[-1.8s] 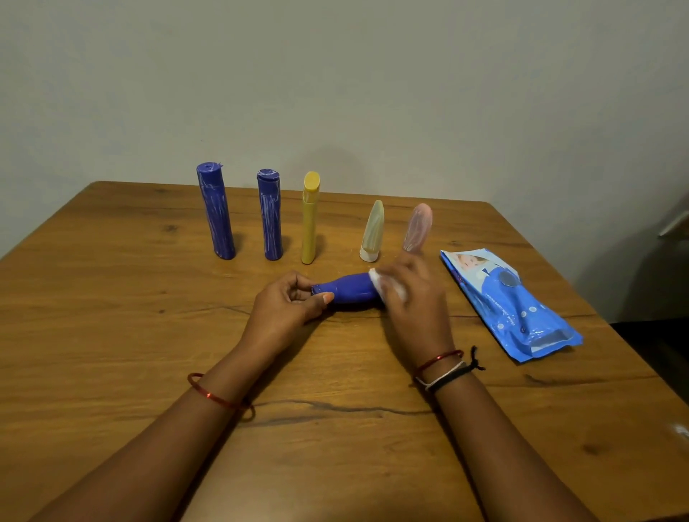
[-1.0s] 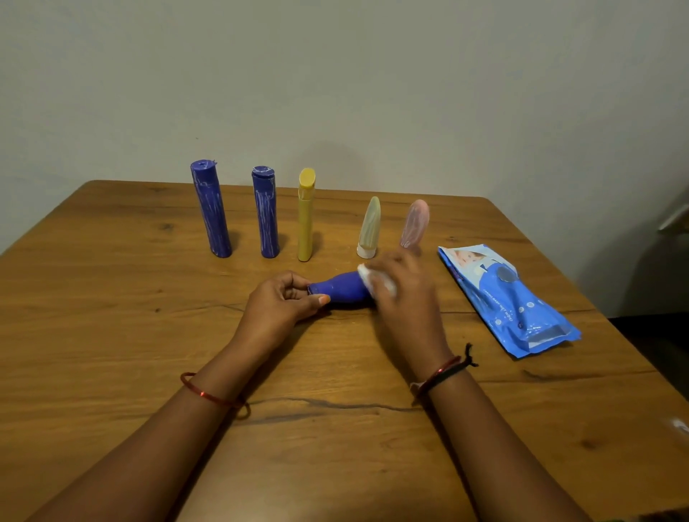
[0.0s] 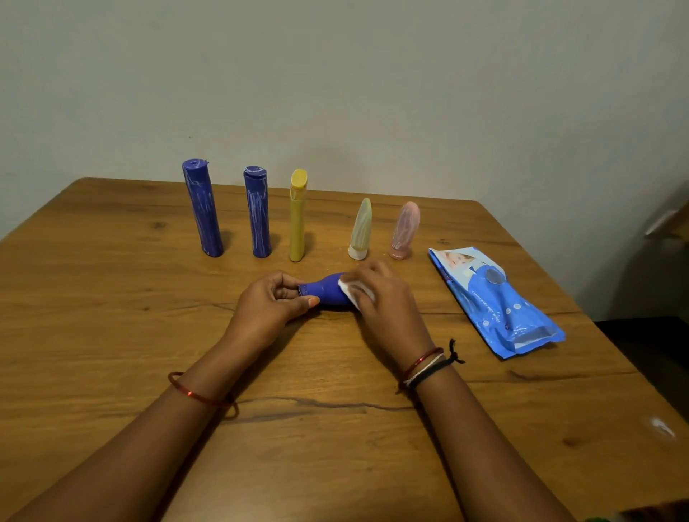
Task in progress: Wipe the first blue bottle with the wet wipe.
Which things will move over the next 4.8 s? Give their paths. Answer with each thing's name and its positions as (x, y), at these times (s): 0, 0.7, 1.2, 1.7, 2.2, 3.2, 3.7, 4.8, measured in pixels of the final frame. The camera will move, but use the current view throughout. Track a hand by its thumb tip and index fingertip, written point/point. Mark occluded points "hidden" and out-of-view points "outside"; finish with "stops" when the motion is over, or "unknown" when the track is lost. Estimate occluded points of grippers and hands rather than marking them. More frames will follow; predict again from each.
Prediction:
blue plastic bottle: (338, 290) (334, 260) (337, 264) (333, 260) (337, 265) (314, 258) (221, 250) (265, 267)
white wet wipe: (354, 291) (403, 270) (403, 271) (410, 277) (403, 270) (399, 282) (379, 278) (310, 252)
left hand: (315, 300)/(309, 287) (284, 273)/(289, 257) (287, 273)/(289, 258) (284, 274)/(286, 259) (289, 277)/(292, 263) (258, 255)/(264, 249) (225, 218)/(158, 181) (293, 259)/(249, 227)
right hand: (353, 282)/(340, 275) (394, 256)/(397, 235) (378, 273)/(392, 237) (388, 270)/(395, 255) (381, 265)/(392, 240) (374, 267)/(375, 263) (368, 263)/(364, 249) (317, 264)/(289, 237)

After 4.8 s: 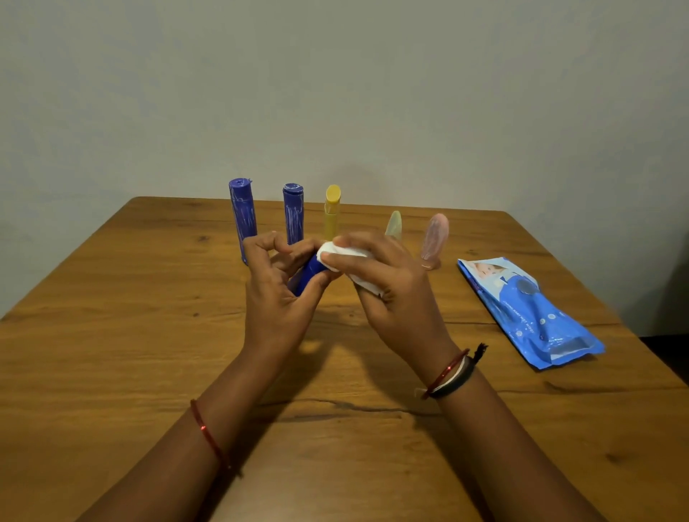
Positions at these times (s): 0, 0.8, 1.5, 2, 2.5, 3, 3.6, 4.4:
blue plastic bottle: (306, 276) (314, 269) (314, 282) (319, 290) (333, 297) (335, 288) (327, 289) (215, 300)
white wet wipe: (348, 262) (379, 251) (353, 263) (389, 273) (403, 277) (353, 285) (348, 295) (333, 334)
left hand: (331, 268)/(292, 240) (341, 271)/(312, 247) (348, 282)/(309, 244) (355, 295)/(323, 243) (367, 301)/(339, 250) (332, 266)/(324, 235) (312, 261)/(297, 235) (208, 261)/(190, 216)
right hand: (354, 273)/(329, 248) (384, 260)/(361, 237) (356, 268)/(338, 238) (379, 278)/(365, 261) (386, 269)/(372, 277) (339, 270)/(339, 256) (335, 280)/(337, 268) (325, 323)/(324, 312)

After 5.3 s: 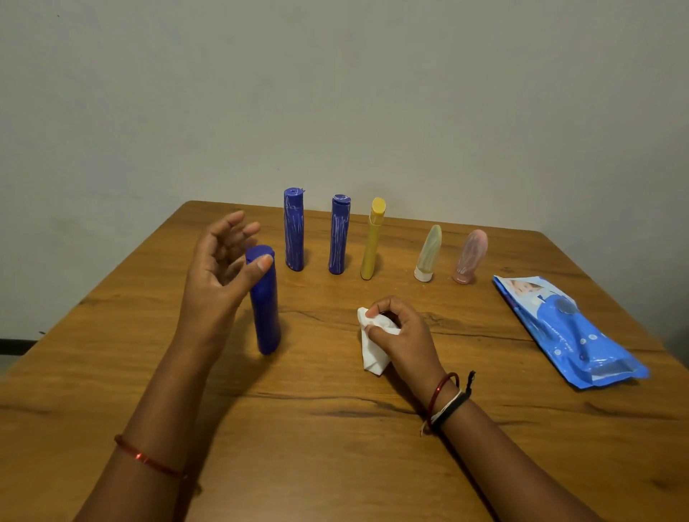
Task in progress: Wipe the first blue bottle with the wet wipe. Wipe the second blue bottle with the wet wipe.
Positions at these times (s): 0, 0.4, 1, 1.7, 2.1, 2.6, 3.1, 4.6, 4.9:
blue plastic bottle: (294, 229) (294, 229) (296, 230) (294, 219) (367, 237) (442, 310) (426, 309) (415, 315) (423, 315)
white wet wipe: (376, 340) (375, 338) (383, 330) (393, 328) (424, 311) (473, 309) (475, 311) (431, 318) (447, 314)
left hand: (267, 261)/(244, 213) (287, 184)/(280, 162) (300, 197)/(291, 183) (294, 184)/(296, 167) (362, 195)/(380, 174) (415, 293)/(419, 271) (396, 322)/(386, 306) (391, 330)/(382, 316) (393, 333)/(385, 313)
right hand: (367, 329)/(367, 317) (368, 325)/(368, 316) (375, 318)/(377, 309) (384, 315)/(386, 306) (416, 297)/(420, 285) (469, 294)/(472, 282) (471, 294)/(469, 280) (428, 318)/(418, 298) (442, 313)/(436, 294)

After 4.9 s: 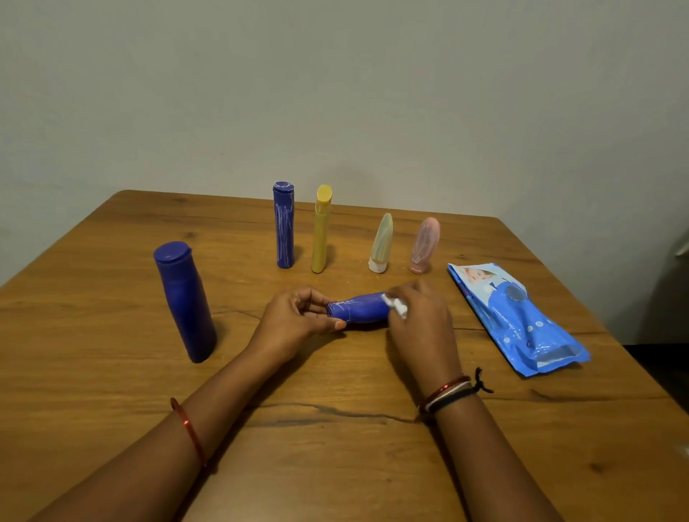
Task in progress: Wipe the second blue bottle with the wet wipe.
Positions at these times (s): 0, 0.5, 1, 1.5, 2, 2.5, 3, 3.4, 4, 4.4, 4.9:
blue plastic bottle: (371, 308) (375, 311) (356, 317) (403, 315) (396, 304) (396, 298) (371, 309) (374, 308) (367, 295) (362, 302) (385, 299)
white wet wipe: (396, 306) (403, 305) (367, 313) (348, 317) (350, 319) (355, 319) (399, 309) (404, 307) (389, 296) (384, 298) (422, 292)
left hand: (341, 328)/(333, 307) (341, 331)/(335, 307) (339, 332)/(317, 286) (338, 327)/(315, 279) (339, 322)/(319, 278) (343, 324)/(335, 307) (334, 325)/(332, 302) (337, 322)/(333, 301) (336, 305)/(337, 281) (337, 308)/(341, 284) (336, 310)/(345, 287)
right hand: (391, 304)/(385, 285) (399, 301)/(393, 286) (359, 311)/(353, 295) (337, 314)/(331, 296) (339, 316)/(333, 297) (342, 319)/(334, 302) (393, 305)/(388, 286) (400, 304)/(397, 286) (381, 295)/(378, 271) (375, 296)/(368, 274) (415, 288)/(413, 266)

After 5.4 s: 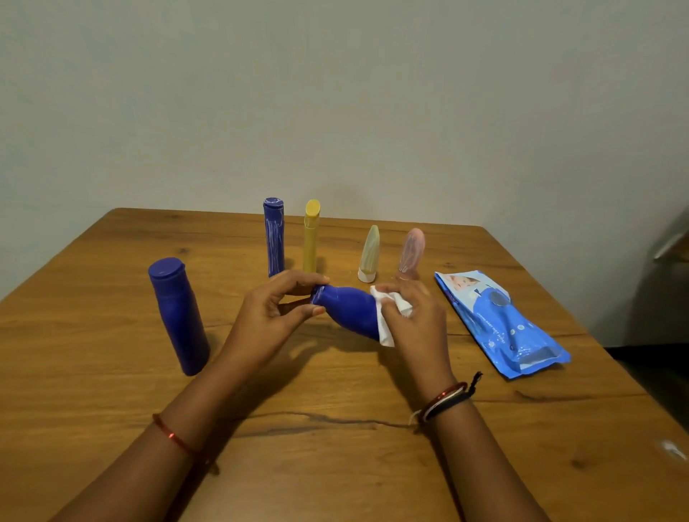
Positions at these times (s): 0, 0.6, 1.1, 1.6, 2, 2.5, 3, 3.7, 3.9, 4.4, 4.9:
blue plastic bottle: (356, 311) (347, 330) (339, 335) (343, 301) (347, 299) (345, 296) (351, 282) (337, 296) (353, 295) (346, 283) (352, 289)
white wet wipe: (389, 313) (371, 315) (354, 317) (365, 308) (369, 307) (366, 307) (414, 293) (348, 309) (379, 302) (407, 303) (412, 307)
left hand: (318, 307)/(326, 279) (318, 301)/(315, 273) (319, 308)/(316, 300) (323, 306)/(327, 277) (321, 306)/(324, 278) (321, 304)/(324, 277) (303, 294)/(305, 269) (322, 301)/(321, 278) (317, 299)/(319, 274) (299, 287)/(298, 260) (305, 296)/(308, 274)
right hand: (380, 300)/(377, 281) (350, 301)/(353, 288) (341, 317)/(337, 300) (354, 298)/(352, 279) (357, 311)/(358, 283) (357, 307)/(352, 278) (410, 284)/(413, 261) (342, 317)/(336, 284) (368, 302)/(367, 279) (403, 286)/(404, 270) (407, 290)/(409, 276)

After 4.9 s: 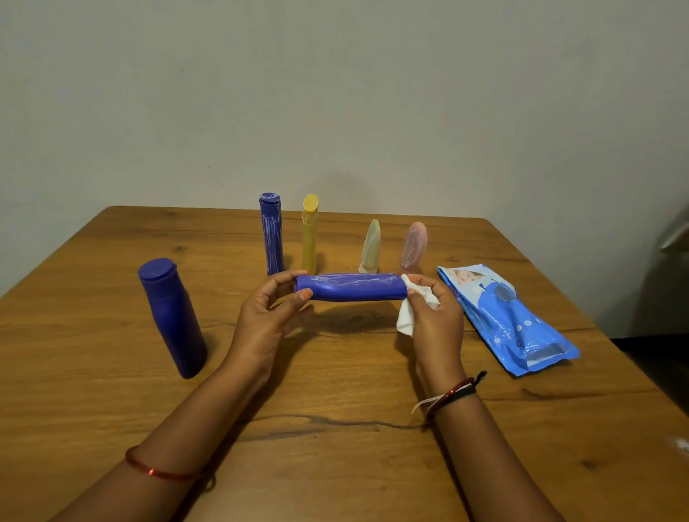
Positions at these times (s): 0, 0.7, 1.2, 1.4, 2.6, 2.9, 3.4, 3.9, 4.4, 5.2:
blue plastic bottle: (352, 287) (353, 288) (368, 292) (364, 302) (353, 311) (342, 312) (366, 311) (366, 309) (355, 311) (352, 308)
white wet wipe: (415, 305) (394, 298) (350, 311) (407, 300) (373, 305) (358, 308) (388, 302) (398, 307) (371, 306) (371, 308)
left hand: (304, 295)/(306, 272) (320, 305)/(313, 278) (330, 314)/(324, 288) (328, 314)/(323, 287) (332, 323)/(304, 250) (332, 323)/(331, 265) (332, 323)/(337, 287) (328, 318)/(332, 285) (332, 327)/(344, 301) (323, 315)/(327, 286)
right hand: (410, 287)/(412, 273) (389, 299)/(380, 275) (346, 313)/(331, 285) (400, 302)/(399, 277) (364, 307)/(354, 282) (350, 311)/(336, 281) (382, 303)/(378, 279) (390, 311)/(389, 282) (367, 308)/(352, 281) (367, 313)/(358, 282)

